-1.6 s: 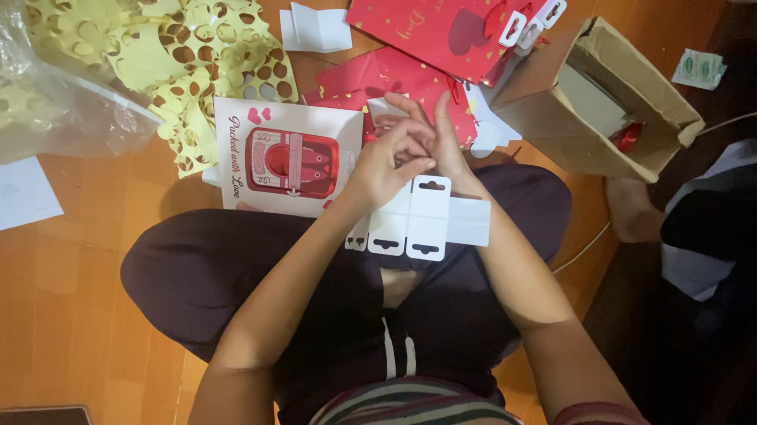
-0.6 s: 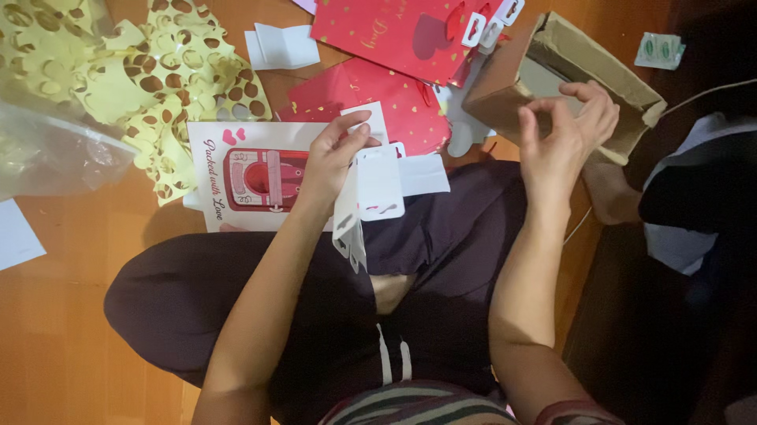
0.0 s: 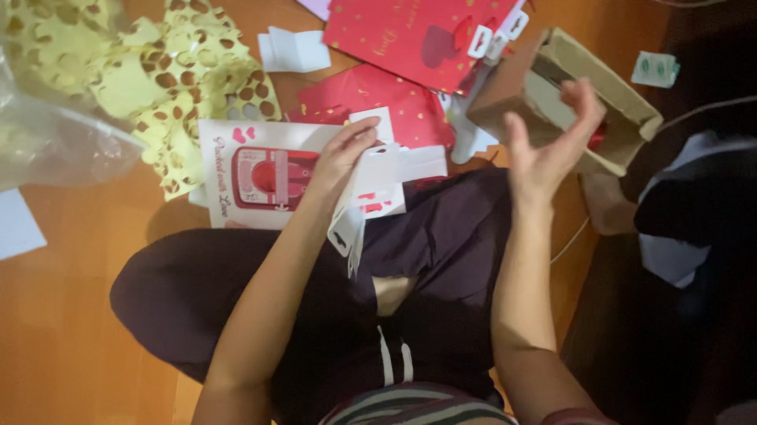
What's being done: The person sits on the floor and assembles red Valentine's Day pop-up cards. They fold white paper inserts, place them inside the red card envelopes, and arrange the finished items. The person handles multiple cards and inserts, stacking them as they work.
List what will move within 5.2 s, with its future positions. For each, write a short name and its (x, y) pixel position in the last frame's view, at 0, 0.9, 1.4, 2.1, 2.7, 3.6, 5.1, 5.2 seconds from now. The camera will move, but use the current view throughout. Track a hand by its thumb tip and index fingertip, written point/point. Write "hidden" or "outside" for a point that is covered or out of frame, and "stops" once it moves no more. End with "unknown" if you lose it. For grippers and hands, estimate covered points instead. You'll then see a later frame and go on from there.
bunch of white hang tabs: (369, 191) (373, 142) (398, 114) (379, 133) (399, 105) (354, 113) (369, 134) (366, 132)
left hand: (370, 132)/(377, 122) (374, 134)/(377, 126) (399, 150)/(350, 90) (364, 121)/(338, 99) (375, 134)/(363, 96) (356, 121)/(361, 109) (365, 141)/(370, 132) (364, 139)/(369, 128)
right hand: (503, 109)/(584, 79) (399, 126)/(394, 121) (431, 107)/(419, 88) (402, 131)/(404, 117) (436, 105)/(423, 99) (374, 135)/(376, 121) (391, 122)/(397, 110) (392, 123)/(396, 111)

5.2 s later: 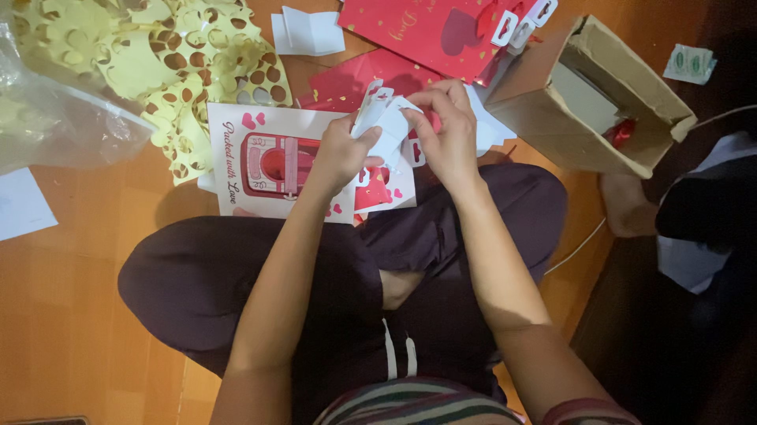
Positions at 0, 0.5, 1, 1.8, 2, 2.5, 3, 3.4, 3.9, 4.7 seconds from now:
bunch of white hang tabs: (381, 122) (388, 122) (391, 117) (383, 137) (387, 140) (388, 141) (369, 114) (356, 117) (377, 128) (383, 138)
single white hang tab: hidden hidden hidden hidden hidden (432, 142) (476, 79) (487, 74) (484, 72) (435, 95)
white gift bag with pink hearts: (386, 179) (386, 179) (386, 179) (386, 179) (386, 179) (386, 179) (386, 179) (386, 179) (386, 179) (387, 143)
left hand: (378, 128)/(382, 118) (384, 129)/(391, 127) (393, 145)/(372, 78) (396, 136)/(402, 153) (390, 118)/(411, 145) (367, 98)/(414, 138) (382, 116)/(382, 100) (318, 80)/(396, 98) (385, 140)/(380, 114) (400, 164)/(375, 131)
right hand: (408, 113)/(413, 101) (417, 105)/(418, 89) (424, 102)/(410, 96) (405, 112)/(404, 91) (412, 112)/(407, 99) (446, 128)/(446, 127) (493, 77)/(489, 58) (495, 76)/(490, 62) (501, 77)/(494, 68) (448, 94)/(443, 89)

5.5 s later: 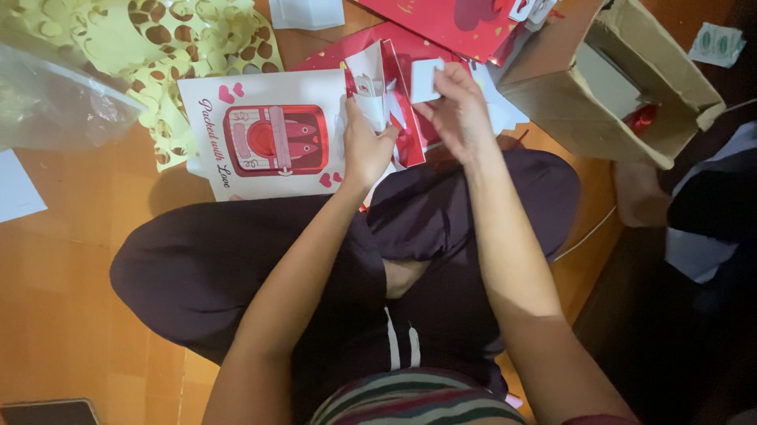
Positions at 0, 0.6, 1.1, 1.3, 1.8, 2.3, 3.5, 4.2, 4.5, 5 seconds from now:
single white hang tab: (426, 80) (422, 88) (417, 111) (413, 110) stops
left hand: (391, 125)/(352, 92) (390, 129)/(350, 93) (395, 130)/(360, 101) (395, 130)/(366, 106) (397, 133)/(369, 111) (396, 133)/(371, 110) (394, 135)/(371, 111) (396, 136)/(369, 108) (396, 135)/(372, 113) (396, 137)/(373, 113)
right hand: (440, 75)/(436, 73) (434, 82)/(429, 80) (428, 104)/(432, 105) (423, 105)/(426, 106) stops

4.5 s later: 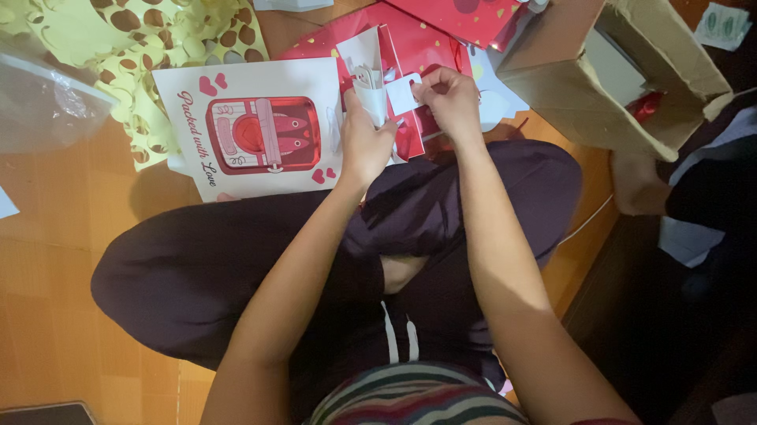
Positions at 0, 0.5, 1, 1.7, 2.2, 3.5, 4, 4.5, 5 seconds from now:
bunch of white hang tabs: (370, 96) (371, 94) (371, 95) (375, 96) (348, 76) (335, 82) (358, 84) (337, 74) (243, 52)
single white hang tab: (405, 93) (405, 93) (405, 93) (413, 89) (417, 83) hidden hidden hidden hidden
white gift bag with pink hearts: (383, 97) (384, 96) (384, 96) (388, 99) (385, 103) outside stops
stack of red Valentine's gift bags: (414, 47) (414, 47) (414, 47) (414, 47) (414, 47) (414, 47) (387, 67) (362, 76) (407, 68)
left hand: (390, 119)/(364, 95) (390, 121)/(365, 96) (392, 121)/(364, 94) (390, 125)/(373, 95) (368, 100)/(357, 63) (356, 106)/(344, 60) (366, 107)/(352, 68) (356, 98)/(340, 65) (281, 57)/(251, 21)
right hand: (416, 87)/(420, 89) (417, 86)/(420, 89) (417, 86)/(420, 90) (427, 66)/(421, 86) (413, 91)/(424, 98) (443, 45)/(441, 38) (444, 60)/(466, 50) (411, 95)/(408, 96) (484, 135)/(501, 113)

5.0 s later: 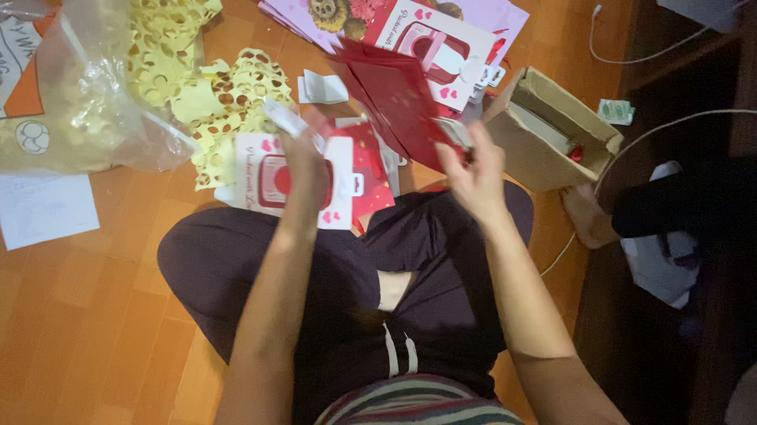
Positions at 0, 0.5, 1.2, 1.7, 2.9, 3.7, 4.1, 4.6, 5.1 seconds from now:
bunch of white hang tabs: (290, 122) (224, 112) (195, 124) (290, 139) (286, 134) (362, 137) (345, 141) (345, 133) (347, 133)
stack of red Valentine's gift bags: (390, 104) (336, 139) (336, 168) (335, 167) (344, 161) (326, 167) stops
left hand: (313, 123)/(296, 106) (252, 112)/(239, 98) (231, 129)/(214, 116) (290, 156)/(279, 145) (293, 147)/(275, 130) (369, 130)/(374, 141) (345, 124)/(355, 134) (344, 116)/(364, 139) (347, 118)/(355, 131)
right hand: (442, 147)/(450, 133) (380, 169)/(401, 126) (399, 197)/(380, 167) (406, 171)/(396, 163) (400, 149)/(404, 135) (390, 121)/(391, 108) (361, 162)/(360, 136) (361, 158)/(360, 134) (370, 146)/(367, 136)

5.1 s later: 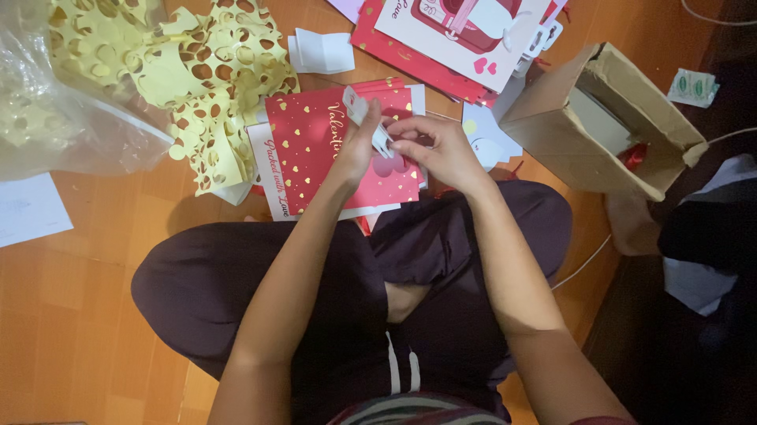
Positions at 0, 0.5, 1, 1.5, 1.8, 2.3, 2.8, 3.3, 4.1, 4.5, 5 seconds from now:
bunch of white hang tabs: (368, 122) (370, 121) (370, 125) (360, 125) (359, 130) (361, 125) (384, 136) stops
single white hang tab: hidden hidden (404, 117) (426, 110) (435, 100) (437, 111) (443, 116) (451, 108) (417, 145) stops
left hand: (369, 103)/(377, 109) (370, 101)/(381, 108) (369, 105)/(387, 110) (365, 124)/(376, 105) (368, 125)/(375, 112) (374, 134)/(375, 121) (418, 162)/(379, 126) (394, 153)/(383, 140) stops
right hand: (395, 146)/(392, 132) (406, 134)/(404, 123) (423, 116)/(414, 128) (451, 101)/(437, 102) (456, 104)/(453, 90) (451, 103)/(449, 103) (456, 104)/(451, 102) (472, 103)/(472, 109) (428, 146)/(434, 150) stops

